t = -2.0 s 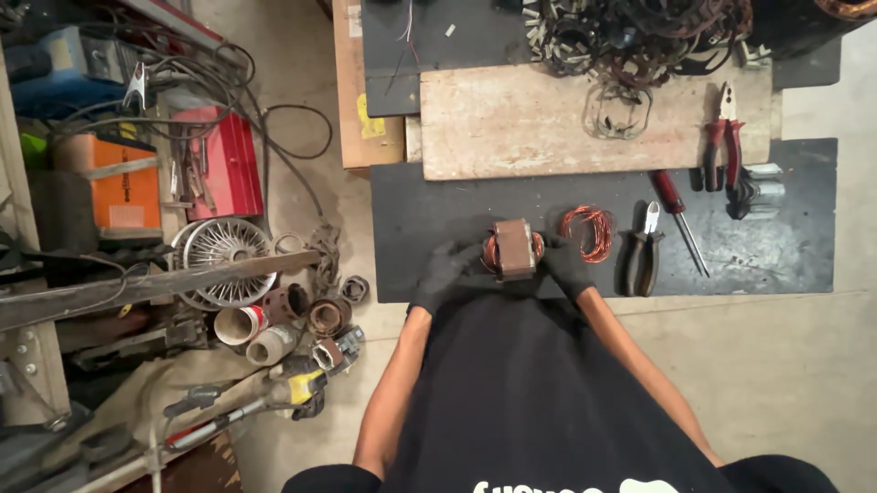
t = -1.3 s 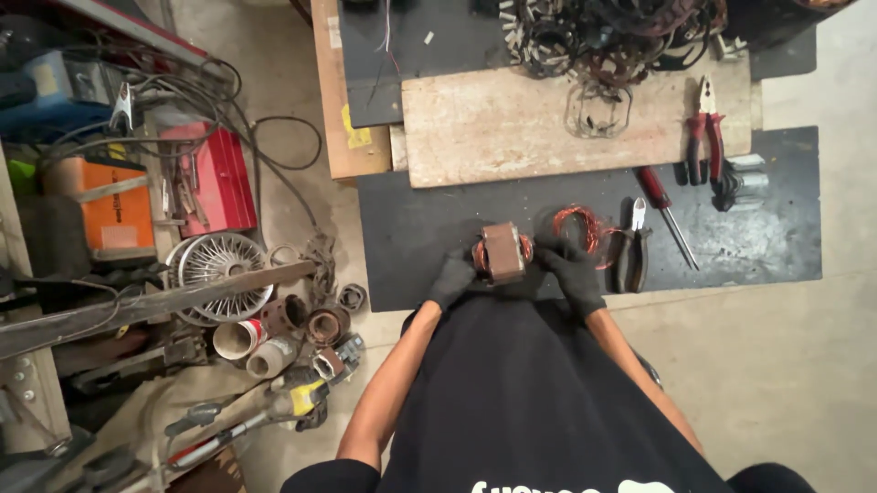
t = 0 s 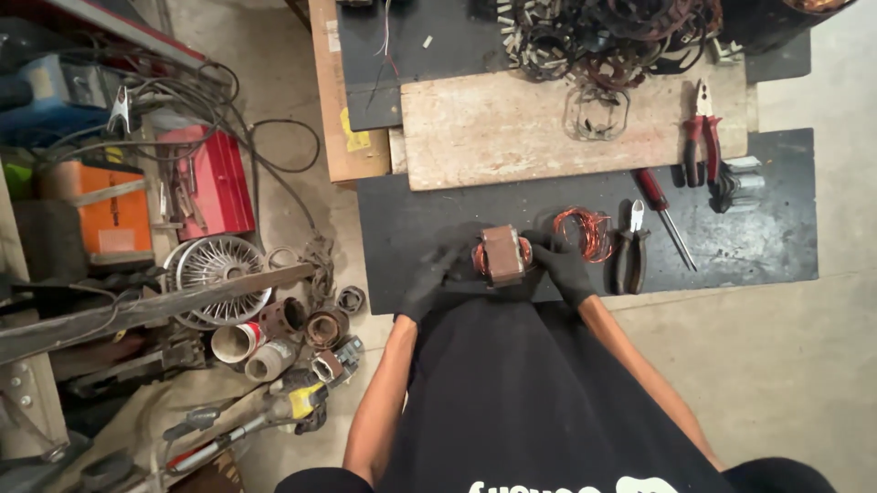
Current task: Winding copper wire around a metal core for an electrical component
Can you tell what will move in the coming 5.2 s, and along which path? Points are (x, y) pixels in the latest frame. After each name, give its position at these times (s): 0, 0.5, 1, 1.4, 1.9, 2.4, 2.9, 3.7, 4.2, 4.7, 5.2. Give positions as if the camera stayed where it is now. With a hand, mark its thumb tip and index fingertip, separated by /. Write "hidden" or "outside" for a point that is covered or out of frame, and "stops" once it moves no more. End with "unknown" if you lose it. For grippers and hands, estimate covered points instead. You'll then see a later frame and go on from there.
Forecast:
left hand: (452, 247)/(466, 245) (476, 239)/(473, 242) (486, 257)/(483, 244) (482, 260)/(475, 256) (489, 259)/(490, 254) (452, 249)/(466, 247) (486, 255)/(471, 259) (485, 259)/(486, 254) (462, 256)/(458, 253) (475, 241)/(473, 243) (485, 263)/(484, 250)

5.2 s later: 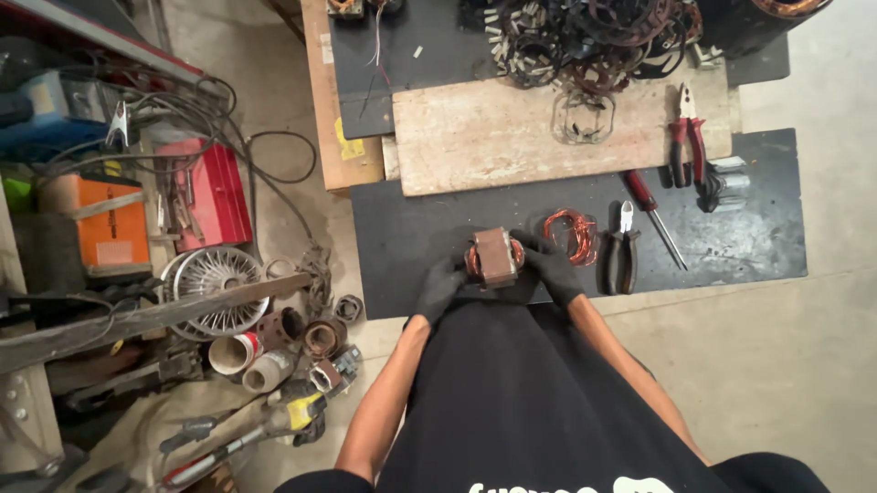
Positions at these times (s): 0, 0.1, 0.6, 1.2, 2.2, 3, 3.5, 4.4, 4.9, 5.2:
left hand: (478, 267)/(477, 255) (476, 267)/(477, 255) (472, 255)/(467, 261) (480, 259)/(472, 258) (454, 234)/(462, 249) (477, 275)/(480, 261) (455, 256)/(451, 266) (480, 262)/(479, 252) (473, 255)/(463, 261) (474, 254)/(465, 261)

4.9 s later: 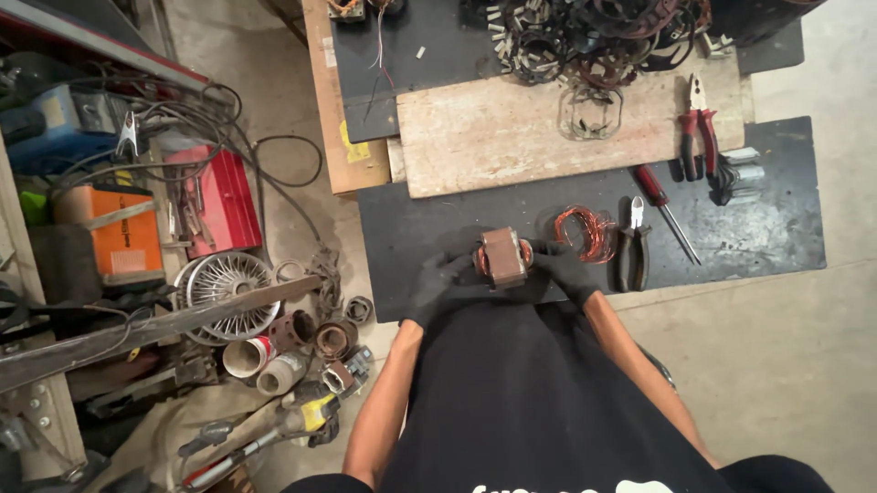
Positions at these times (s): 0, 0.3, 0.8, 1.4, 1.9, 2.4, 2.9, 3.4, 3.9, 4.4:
left hand: (480, 255)/(471, 261) (482, 254)/(472, 261) (475, 235)/(470, 244) (473, 260)/(471, 245) (478, 278)/(465, 252) (502, 292)/(476, 272) (488, 277)/(474, 270) (484, 284)/(478, 284) (473, 272)/(471, 271) (480, 246)/(483, 241)
right hand: (521, 255)/(520, 246) (518, 254)/(517, 240) (518, 258)/(512, 245) (514, 255)/(510, 240) (512, 252)/(510, 238) (513, 250)/(515, 238) (513, 247)/(514, 234) (509, 244)/(513, 234) (514, 248)/(515, 236) (530, 252)/(538, 222)

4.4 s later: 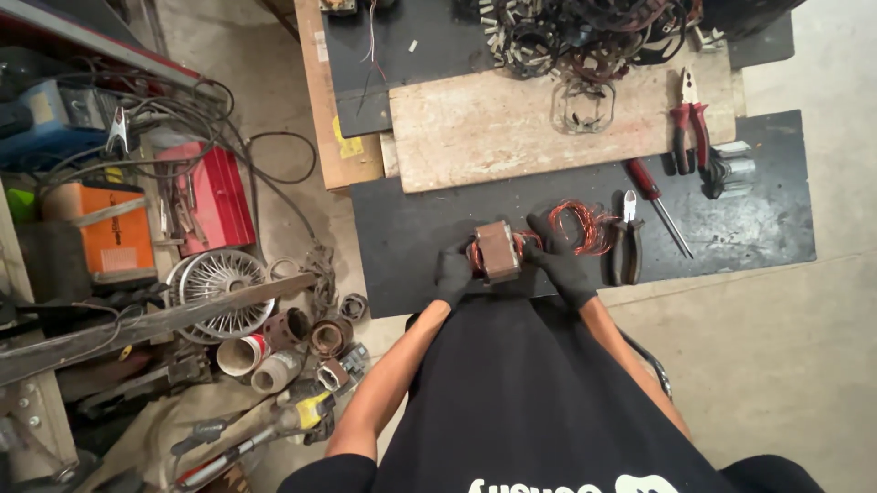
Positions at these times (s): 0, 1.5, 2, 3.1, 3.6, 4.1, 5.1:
left hand: (476, 243)/(478, 238) (442, 246)/(453, 246) (469, 245)/(463, 250) (481, 260)/(482, 257) (484, 260)/(486, 245) (467, 258)/(460, 253) (480, 259)/(477, 254)
right hand: (526, 249)/(534, 219) (518, 235)/(520, 231) (518, 238)/(520, 231) (533, 228)/(533, 223) (531, 234)/(526, 226) (513, 234)/(512, 231) (530, 233)/(533, 234)

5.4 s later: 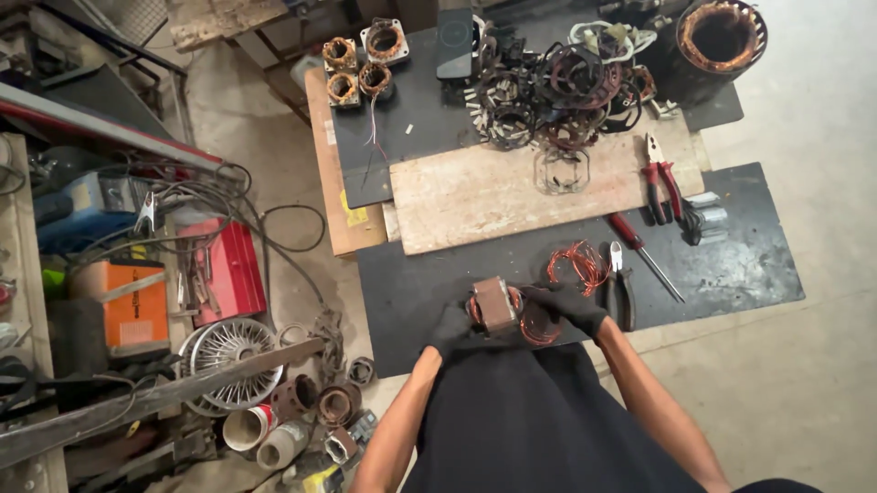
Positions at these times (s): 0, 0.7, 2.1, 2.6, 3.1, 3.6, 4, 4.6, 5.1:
loose coil of copper wire: (578, 268) (578, 268) (578, 268) (578, 268) (578, 268) (578, 268) (578, 268) (578, 268) (574, 251)
left hand: (488, 308)/(483, 318) (467, 298)/(466, 302) (472, 313)/(469, 306) (581, 298)/(568, 281) (567, 277)/(555, 276) (563, 291)/(535, 300) (584, 296)/(562, 288) (603, 306)/(596, 298) (580, 302)/(580, 299)
right hand: (523, 293)/(529, 296) (523, 281)/(527, 281) (574, 281)/(583, 281) (572, 293)/(576, 292) (587, 284)/(587, 276) (580, 279)/(584, 289) (568, 279)/(562, 281) (583, 274)/(563, 292) (586, 245)/(594, 224)

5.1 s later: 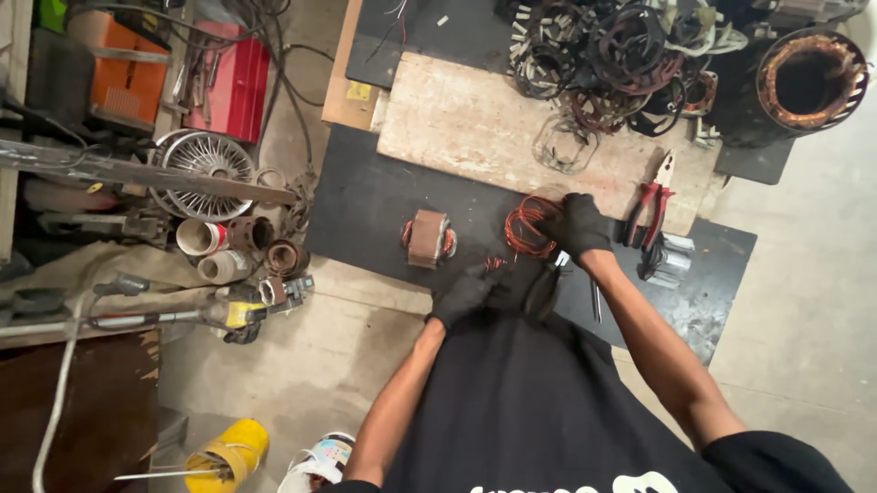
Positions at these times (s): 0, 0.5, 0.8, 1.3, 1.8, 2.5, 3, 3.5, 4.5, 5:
loose coil of copper wire: (533, 227) (520, 232) (519, 238) (503, 269) (493, 280) (507, 274) (533, 286) (521, 271) (491, 274) (505, 256)
left hand: (505, 274)/(508, 272) (502, 258)/(503, 269) (488, 248)/(497, 265) (483, 243)/(491, 253) (478, 243)/(497, 253) (521, 275)/(506, 276) (553, 274)/(546, 290) (538, 261)/(533, 260) (497, 252)/(500, 270) (521, 257)/(512, 264)
right hand: (539, 227)/(562, 211) (532, 227)/(545, 223) (523, 234)/(542, 228) (508, 269)/(512, 263) (498, 295)/(489, 275) (481, 255)/(488, 272) (508, 281)/(502, 278) (516, 297)/(502, 282) (491, 266)/(485, 251) (503, 249)/(511, 242)

